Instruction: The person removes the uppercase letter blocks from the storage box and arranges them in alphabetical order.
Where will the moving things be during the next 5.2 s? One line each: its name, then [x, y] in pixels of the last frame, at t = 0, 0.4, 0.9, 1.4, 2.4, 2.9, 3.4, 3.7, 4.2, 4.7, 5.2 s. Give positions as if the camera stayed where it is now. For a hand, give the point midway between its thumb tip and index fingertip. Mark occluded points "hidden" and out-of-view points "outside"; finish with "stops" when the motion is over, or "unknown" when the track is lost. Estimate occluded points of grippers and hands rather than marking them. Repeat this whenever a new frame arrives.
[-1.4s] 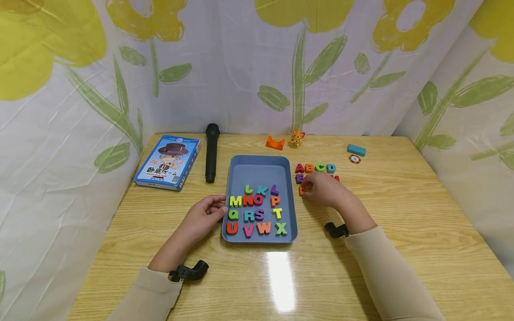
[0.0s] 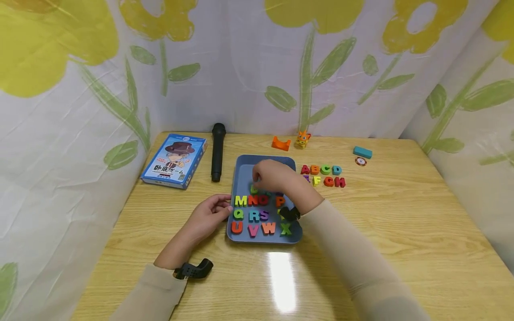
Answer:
light green letter J block: [254, 189] [253, 190] [252, 188] [252, 188] [251, 186] [253, 184] [308, 173] [319, 190] stops
right hand: [249, 184] [248, 189] [247, 190] [246, 190] [248, 188] [250, 187] [303, 178] [313, 193] [312, 195] [313, 193] [311, 183]

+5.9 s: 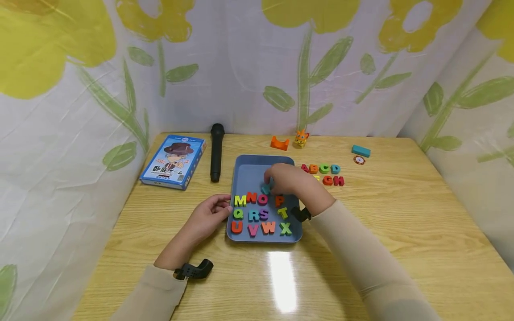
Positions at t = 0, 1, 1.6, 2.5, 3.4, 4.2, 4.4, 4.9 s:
teal letter K block: [267, 189] [284, 172] [329, 187] [329, 191] hidden hidden [330, 193] [330, 193]
purple letter L block: [279, 190] [279, 190] [279, 190] [279, 190] [280, 190] [285, 180] [304, 169] [344, 189]
right hand: [262, 189] [280, 175] [324, 190] [324, 190] [276, 192] [282, 183] [301, 175] [338, 191]

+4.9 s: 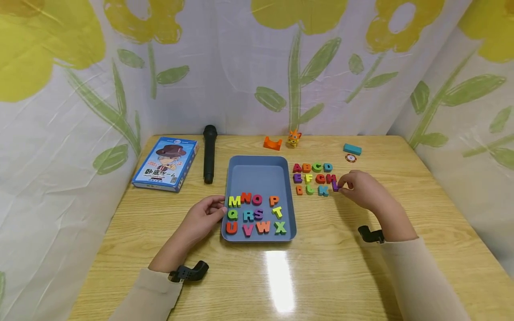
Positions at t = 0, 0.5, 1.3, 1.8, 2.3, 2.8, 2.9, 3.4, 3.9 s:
yellow letter M block: [234, 202] [234, 202] [234, 202] [234, 201] [238, 187] [299, 180] [303, 188] [302, 201] [302, 202]
right hand: [330, 189] [332, 194] [255, 180] [232, 202] [236, 189] [294, 184] [299, 189] [298, 202] [298, 202]

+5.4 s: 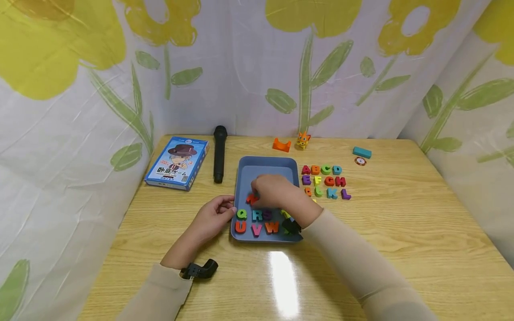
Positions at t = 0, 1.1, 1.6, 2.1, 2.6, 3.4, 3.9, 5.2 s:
red-orange letter N block: [251, 199] [277, 179] [326, 197] [324, 203] stops
crimson letter O block: [266, 200] [266, 200] [266, 200] [266, 200] [266, 200] [266, 198] [267, 198] [335, 203]
right hand: [249, 202] [274, 181] [321, 197] [319, 205] [315, 192] [259, 200] [260, 200] [326, 205]

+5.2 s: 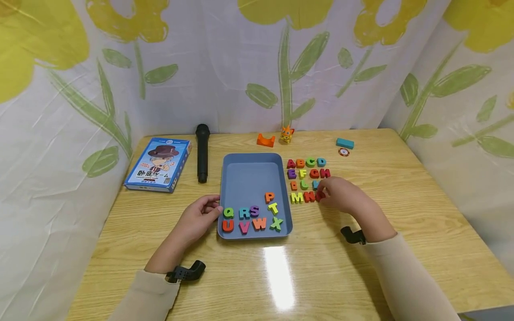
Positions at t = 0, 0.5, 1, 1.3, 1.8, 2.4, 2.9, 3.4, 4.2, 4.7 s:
orange letter P block: [269, 197] [269, 197] [269, 197] [268, 197] [268, 194] [329, 186] [334, 197] stops
right hand: [311, 198] [302, 185] [262, 191] [263, 196] [264, 196] [321, 188] [327, 199] [319, 189] [222, 210] [224, 212]

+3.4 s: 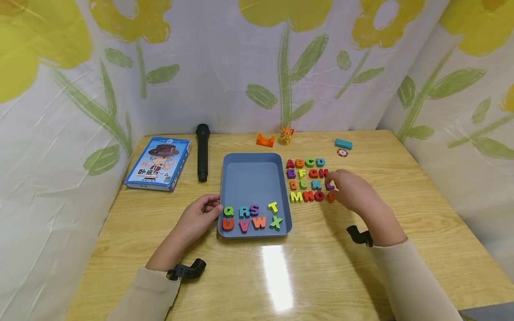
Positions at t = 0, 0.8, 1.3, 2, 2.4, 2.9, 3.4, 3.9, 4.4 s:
green letter Q block: [228, 211] [228, 211] [228, 208] [287, 183] [299, 208] [297, 208] hidden hidden hidden
right hand: [318, 188] [222, 209] [224, 211] [278, 188] [292, 210] [291, 208] [247, 196] [238, 211] [237, 207]

